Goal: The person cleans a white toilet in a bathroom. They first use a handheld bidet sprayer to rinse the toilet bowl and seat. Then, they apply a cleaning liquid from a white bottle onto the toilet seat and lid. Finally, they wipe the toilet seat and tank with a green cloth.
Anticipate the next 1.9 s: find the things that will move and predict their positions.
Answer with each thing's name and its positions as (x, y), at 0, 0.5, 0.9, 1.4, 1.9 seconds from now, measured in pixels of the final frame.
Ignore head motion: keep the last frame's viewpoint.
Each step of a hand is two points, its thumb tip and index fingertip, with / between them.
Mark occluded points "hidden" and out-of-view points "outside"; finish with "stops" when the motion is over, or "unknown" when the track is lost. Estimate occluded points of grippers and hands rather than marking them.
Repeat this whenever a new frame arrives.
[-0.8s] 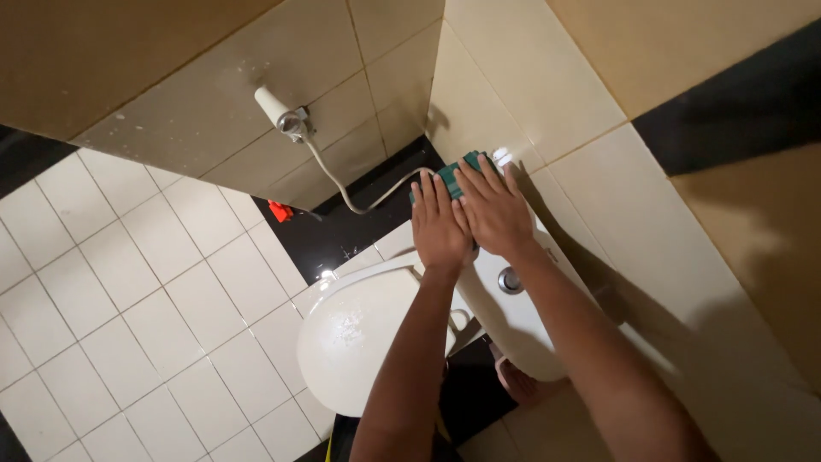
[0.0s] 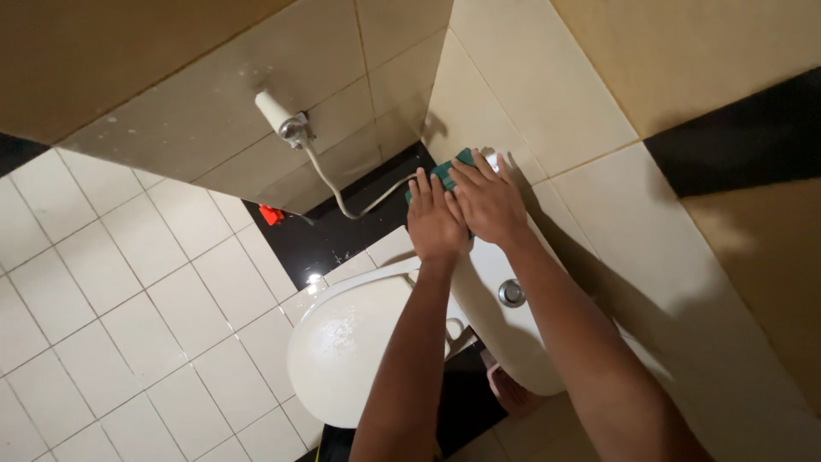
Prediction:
green cloth: (445, 177) (526, 211) (610, 285) (612, 314) (559, 279)
left hand: (450, 194)/(433, 174) (539, 239)/(523, 201) (614, 317)/(615, 271) (616, 345)/(616, 299) (565, 312)/(544, 271)
right hand: (457, 191)/(453, 171) (540, 240)/(549, 204) (615, 317)/(639, 284) (610, 346)/(634, 313) (570, 311)/(578, 270)

